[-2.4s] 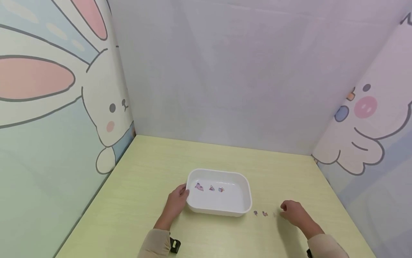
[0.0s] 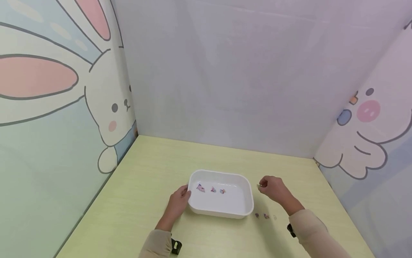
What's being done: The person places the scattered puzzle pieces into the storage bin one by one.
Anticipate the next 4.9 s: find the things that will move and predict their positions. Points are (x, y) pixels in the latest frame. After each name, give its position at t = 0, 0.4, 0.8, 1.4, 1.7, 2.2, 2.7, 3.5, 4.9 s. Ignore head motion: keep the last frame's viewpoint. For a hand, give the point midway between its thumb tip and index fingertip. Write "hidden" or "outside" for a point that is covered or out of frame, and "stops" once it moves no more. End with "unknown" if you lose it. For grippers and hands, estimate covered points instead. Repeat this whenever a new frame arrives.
yellow-green puzzle piece: (259, 186) (243, 182) (234, 185) (230, 191) stops
right hand: (261, 190) (245, 186) (237, 189) (233, 194) (233, 194) (234, 194) (234, 187) (251, 187) (257, 219)

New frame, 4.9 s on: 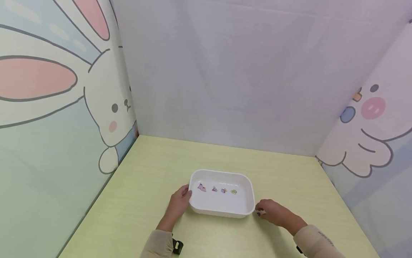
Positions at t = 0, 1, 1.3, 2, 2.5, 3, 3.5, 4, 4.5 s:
small purple puzzle piece: (259, 214) (258, 214) (260, 210) (256, 192) (239, 184) (220, 186) (207, 195) hidden hidden
right hand: (259, 219) (260, 221) (261, 215) (256, 196) (238, 189) (219, 190) (207, 199) (205, 204) (204, 204)

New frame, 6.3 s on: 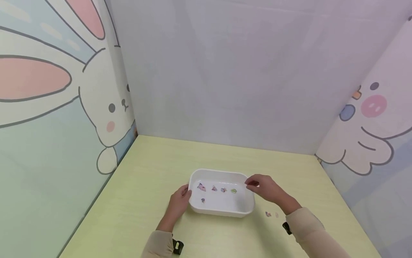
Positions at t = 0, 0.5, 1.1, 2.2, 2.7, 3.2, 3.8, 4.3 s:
pink multicolored puzzle piece: (268, 214) (268, 214) (268, 214) (269, 212) (269, 201) (264, 191) (245, 183) (228, 185)
right hand: (248, 189) (262, 199) (269, 213) (269, 217) (270, 207) (264, 197) (245, 188) (228, 191)

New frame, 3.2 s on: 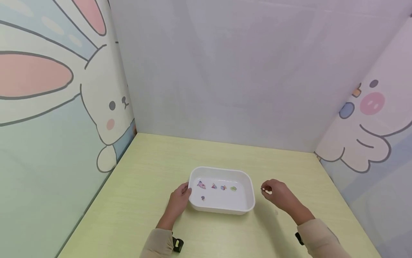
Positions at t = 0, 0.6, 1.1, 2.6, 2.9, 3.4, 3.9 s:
pink multicolored puzzle piece: (264, 189) (245, 181) (228, 183) hidden (212, 198) stops
right hand: (264, 195) (245, 186) (228, 189) (212, 202) (213, 200) (217, 193) (232, 184)

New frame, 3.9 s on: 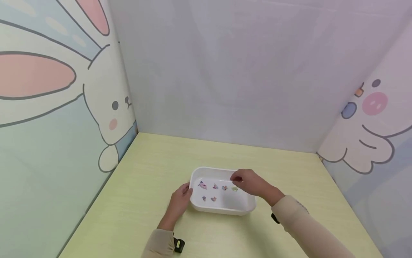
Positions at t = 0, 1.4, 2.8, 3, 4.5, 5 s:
right hand: (233, 185) (274, 203) (279, 218) (278, 218) (278, 217) (277, 213)

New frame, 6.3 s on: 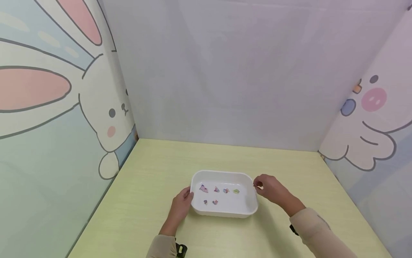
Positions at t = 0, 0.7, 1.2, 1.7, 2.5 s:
tiny pale puzzle piece: (256, 186) (231, 191) hidden hidden (225, 203)
right hand: (257, 191) (233, 195) (227, 203) (226, 206) unknown

